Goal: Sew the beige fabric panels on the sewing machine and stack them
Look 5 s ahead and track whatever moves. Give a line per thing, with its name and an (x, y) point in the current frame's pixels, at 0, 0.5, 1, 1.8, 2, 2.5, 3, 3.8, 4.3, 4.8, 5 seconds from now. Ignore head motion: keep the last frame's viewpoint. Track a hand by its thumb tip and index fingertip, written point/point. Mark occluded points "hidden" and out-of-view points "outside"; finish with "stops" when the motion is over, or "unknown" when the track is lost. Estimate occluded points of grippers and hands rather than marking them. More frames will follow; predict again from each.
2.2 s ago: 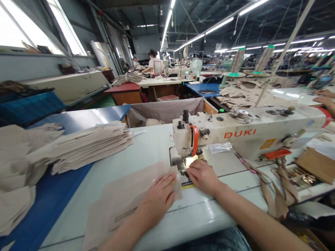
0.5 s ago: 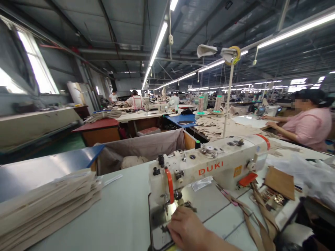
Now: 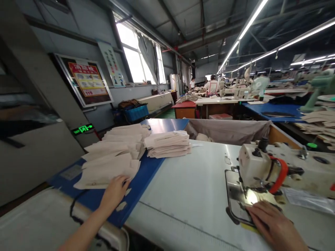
beige fabric panel with zipper: (107, 172) (106, 174) (106, 169) (183, 188) (194, 189) (195, 194) (200, 192) stops
small white label: hidden hidden hidden hidden hidden hidden (305, 193) (286, 213) (230, 206) (238, 202) (238, 201)
left hand: (130, 180)/(131, 181) (131, 174)/(129, 173) (112, 161)/(114, 162) (210, 181)/(208, 186) (223, 182)/(220, 186) (213, 208)/(216, 194) (228, 211)/(229, 194) (238, 214)/(233, 192) (226, 203)/(224, 193) (232, 205)/(238, 203) (237, 205)/(241, 209)
right hand: (252, 216)/(247, 210) (252, 219)/(248, 210) (253, 218)/(248, 209) (243, 217)/(236, 209) (221, 212)/(222, 202) (236, 217)/(232, 196) (310, 197)/(307, 200) (292, 215)/(290, 221) (242, 209)/(241, 204) (235, 200)/(237, 201) (236, 198)/(237, 198)

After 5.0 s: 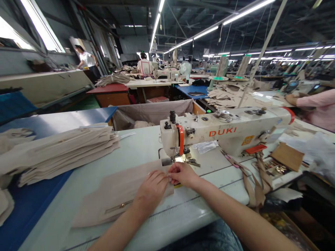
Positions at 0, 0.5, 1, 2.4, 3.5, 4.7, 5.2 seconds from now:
beige fabric panel with zipper: (124, 195) (124, 195) (125, 194) (132, 186) (133, 183) (106, 243) (53, 142)
small white label: (169, 176) (154, 178) (154, 180) (158, 169) (159, 167) (146, 228) hidden
left hand: (166, 181)/(171, 182) (164, 181)/(169, 183) (165, 182)/(170, 182) (171, 176)/(175, 167) (173, 176)/(176, 167) outside/(109, 231) (72, 146)/(69, 138)
right hand: (168, 175)/(168, 174) (175, 196)/(172, 193) (175, 195)/(171, 192) (176, 170)/(176, 170) (178, 169)/(177, 171) (178, 177)/(175, 179) (178, 177)/(174, 178)

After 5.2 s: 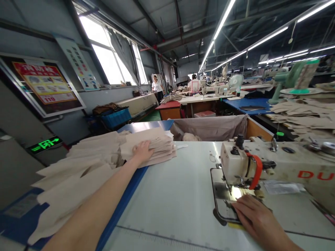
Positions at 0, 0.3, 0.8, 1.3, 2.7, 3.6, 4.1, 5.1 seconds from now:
beige fabric panel with zipper: (73, 199) (73, 199) (73, 202) hidden (185, 202) stops
small white label: hidden hidden hidden hidden (275, 182) (219, 214) (214, 201) (209, 194)
left hand: (153, 146)/(152, 140) (126, 175)/(125, 165) (107, 198)/(106, 200) unknown
right hand: (240, 208)/(232, 206) (239, 215)/(233, 207) (238, 216)/(234, 208) (238, 215)/(233, 207) (277, 185)/(278, 188) (230, 224)/(229, 227) (222, 198)/(225, 202) (231, 226)/(224, 218)

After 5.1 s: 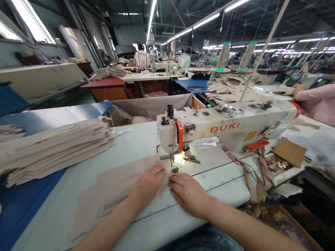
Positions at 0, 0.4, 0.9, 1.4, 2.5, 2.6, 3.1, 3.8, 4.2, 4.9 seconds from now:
beige fabric panel with zipper: (121, 195) (122, 193) (122, 193) (122, 193) (122, 197) (123, 196) (129, 185) (131, 182) (131, 181) (114, 204)
small white label: (154, 173) (152, 172) (151, 174) (152, 173) (152, 176) (153, 175) (155, 166) (156, 165) (156, 164) (156, 173)
left hand: (161, 175)/(167, 176) (163, 176)/(167, 178) (163, 176)/(167, 177) (163, 176)/(169, 176) (165, 183)/(171, 173) (167, 183)/(172, 173) (170, 173)/(173, 165) (170, 172)/(175, 163) (170, 171)/(174, 163) (157, 189)/(163, 174)
right hand: (171, 191)/(166, 188) (171, 192)/(165, 187) (171, 191)/(165, 186) (171, 191)/(166, 187) (173, 177)/(172, 177) (174, 176)/(173, 176) (175, 167)/(174, 167) (175, 166)/(176, 168) (175, 167)/(175, 169) (176, 171)/(175, 173)

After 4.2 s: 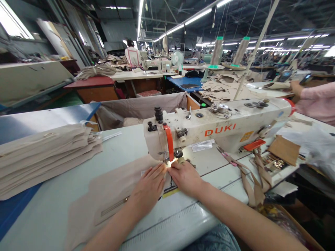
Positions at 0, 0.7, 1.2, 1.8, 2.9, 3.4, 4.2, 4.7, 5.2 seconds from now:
beige fabric panel with zipper: (118, 195) (97, 226) (51, 194) outside (13, 152) stops
beige fabric panel with zipper: hidden hidden hidden hidden outside outside (105, 210) stops
small white label: (149, 172) (148, 182) hidden hidden hidden hidden hidden hidden hidden
left hand: (164, 179)/(168, 169) (150, 200)/(156, 182) unknown
right hand: (170, 173)/(170, 175) (170, 178)/(170, 181) (170, 185)/(168, 187) (171, 183)/(167, 186) (170, 185)/(167, 186) (169, 181)/(170, 186) (203, 148)/(202, 151) (204, 148)/(202, 150) (204, 147)/(201, 147)

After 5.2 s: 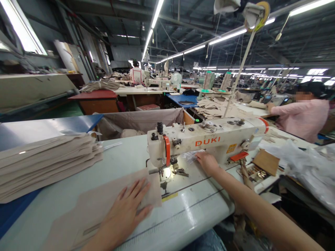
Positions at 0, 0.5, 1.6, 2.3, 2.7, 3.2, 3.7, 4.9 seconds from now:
beige fabric panel with zipper: (103, 214) (103, 214) (103, 214) (105, 214) (105, 215) (105, 213) (105, 214) (112, 207)
small white label: (195, 155) (194, 155) (144, 195) (142, 187) (144, 186) (144, 187) (144, 187) (145, 184)
left hand: (148, 205)/(150, 185) (148, 204)/(150, 185) (139, 197)/(141, 187) (152, 186)/(157, 188) (154, 188)/(158, 188) (153, 189)/(159, 187) (152, 190)/(159, 188) (159, 190)/(164, 181)
right hand: (198, 158)/(195, 158) (198, 155)/(197, 158) (154, 187)/(157, 189) (162, 204)/(156, 203) (160, 210)/(155, 207) (160, 209)/(155, 206) (162, 202)/(158, 202) (165, 182)/(164, 183)

